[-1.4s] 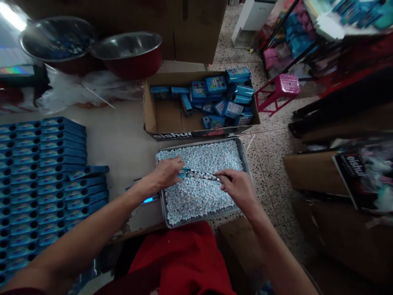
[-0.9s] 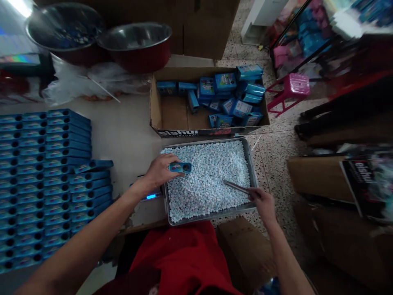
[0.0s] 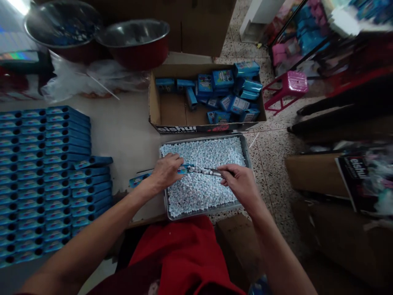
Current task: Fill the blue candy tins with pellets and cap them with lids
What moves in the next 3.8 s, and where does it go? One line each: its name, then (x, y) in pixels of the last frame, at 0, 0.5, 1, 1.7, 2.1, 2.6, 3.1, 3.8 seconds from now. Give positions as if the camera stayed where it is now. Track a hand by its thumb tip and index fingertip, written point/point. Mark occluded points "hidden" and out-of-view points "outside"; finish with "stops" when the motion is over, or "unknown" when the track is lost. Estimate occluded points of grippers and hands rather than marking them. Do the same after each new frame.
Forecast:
blue candy tin: (185, 169) (176, 167) (180, 174) (178, 177) (175, 180) (172, 191) (176, 191) (141, 227)
narrow metal scoop: (209, 171) (230, 176) (211, 174) (203, 177) (222, 176) (217, 178) (205, 186) hidden
left hand: (181, 171)/(180, 169) (178, 171)/(177, 164) (179, 177)/(179, 170) (176, 180)/(179, 174) (178, 186)/(176, 175) (174, 195)/(170, 187) (176, 195)/(176, 189) (143, 228)/(140, 221)
right hand: (222, 171)/(217, 170) (242, 180)/(239, 178) (223, 176)/(221, 175) (216, 178)/(210, 176) (236, 181)/(234, 177) (225, 181)/(224, 179) (216, 191)/(211, 187) (168, 177)/(165, 168)

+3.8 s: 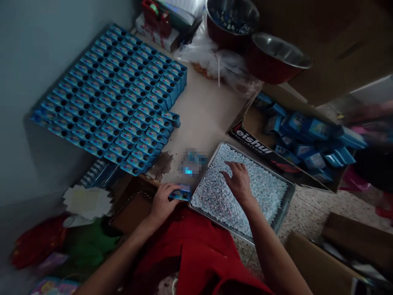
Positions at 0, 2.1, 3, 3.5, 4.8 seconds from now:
blue candy tin: (180, 194) (229, 196) (199, 201) (198, 167) (192, 162)
blue candy tin: (194, 159) (194, 159) (194, 159) hidden (223, 167)
left hand: (180, 196)/(182, 189) (224, 199)/(233, 192) (202, 206)/(201, 197) (205, 176)/(200, 162) (192, 166)/(191, 152)
right hand: (223, 172)/(224, 163) (239, 189)/(232, 191) (241, 182)/(229, 182) (234, 189)/(232, 183) (221, 175)/(224, 166)

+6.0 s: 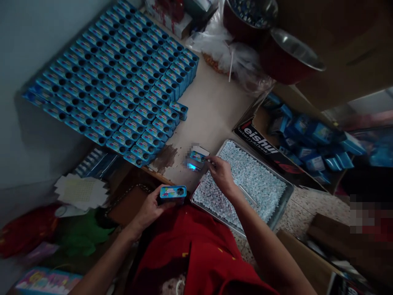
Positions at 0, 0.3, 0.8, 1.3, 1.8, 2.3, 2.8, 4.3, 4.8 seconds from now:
blue candy tin: (198, 157) (198, 157) (198, 157) (198, 157) (198, 157) (203, 145) (215, 128) stops
blue candy tin: (173, 193) (170, 190) (197, 184) (222, 192) (205, 185) (191, 165) (199, 157) (212, 165) (227, 190)
left hand: (176, 202)/(174, 192) (173, 199)/(171, 189) (195, 187)/(199, 181) (217, 194)/(228, 189) (207, 191)/(201, 179) (188, 168)/(190, 161) (194, 162)/(194, 146) (208, 165)/(214, 160) (233, 196)/(233, 195)
right hand: (207, 163)/(202, 159) (207, 162)/(204, 154) (234, 178)/(232, 176) (230, 184)/(226, 184) (231, 181)/(224, 182) (202, 149)/(205, 143) unknown

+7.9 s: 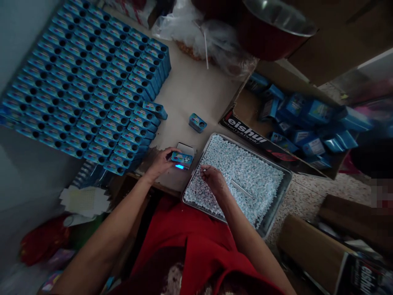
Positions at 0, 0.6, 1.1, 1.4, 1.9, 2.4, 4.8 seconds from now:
left hand: (180, 161)/(181, 153) (164, 162)/(161, 147) (152, 162)/(150, 152) (149, 163)/(148, 153) (155, 155)/(155, 144) (162, 157)/(165, 144) (181, 160)/(180, 150)
right hand: (204, 171)/(202, 168) (212, 178)/(209, 177) (202, 166)/(201, 164) (204, 176)/(204, 173) (217, 175)/(218, 170) (218, 170)/(218, 169) (220, 173)/(219, 173)

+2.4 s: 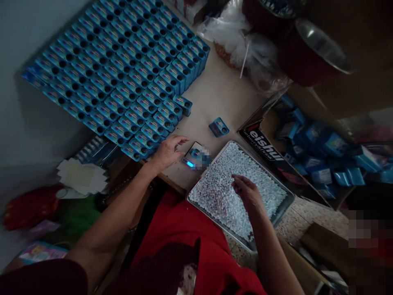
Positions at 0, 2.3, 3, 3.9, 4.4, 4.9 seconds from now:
left hand: (183, 152)/(189, 141) (200, 160)/(200, 150) (162, 162)/(159, 154) (175, 159)/(174, 149) (170, 159)/(169, 151) (171, 160)/(171, 153)
right hand: (235, 177)/(232, 176) (233, 181)/(232, 181) (242, 184)/(243, 183) (230, 189)/(232, 184) (204, 159)/(202, 156) (221, 162)/(223, 159)

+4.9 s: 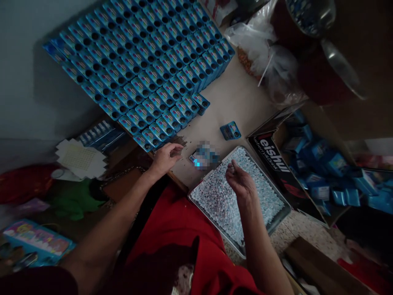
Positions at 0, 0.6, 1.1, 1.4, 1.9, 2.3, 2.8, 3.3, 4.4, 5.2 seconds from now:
blue candy tin: (230, 131) (230, 131) (230, 131) (230, 131) (230, 131) (230, 131) (230, 131) (230, 131) (230, 131) (221, 94)
blue candy tin: (206, 155) (206, 155) (206, 155) (206, 155) (206, 155) (206, 155) (206, 155) (206, 155) hidden (205, 101)
right hand: (231, 165)/(233, 162) (230, 172)/(228, 172) (221, 162)/(218, 160) (219, 159)/(216, 156) (222, 166)/(222, 164) (221, 159)/(219, 161) (219, 159)/(217, 155) (219, 165)/(213, 152) (235, 148)/(241, 143) (221, 96)/(224, 96)

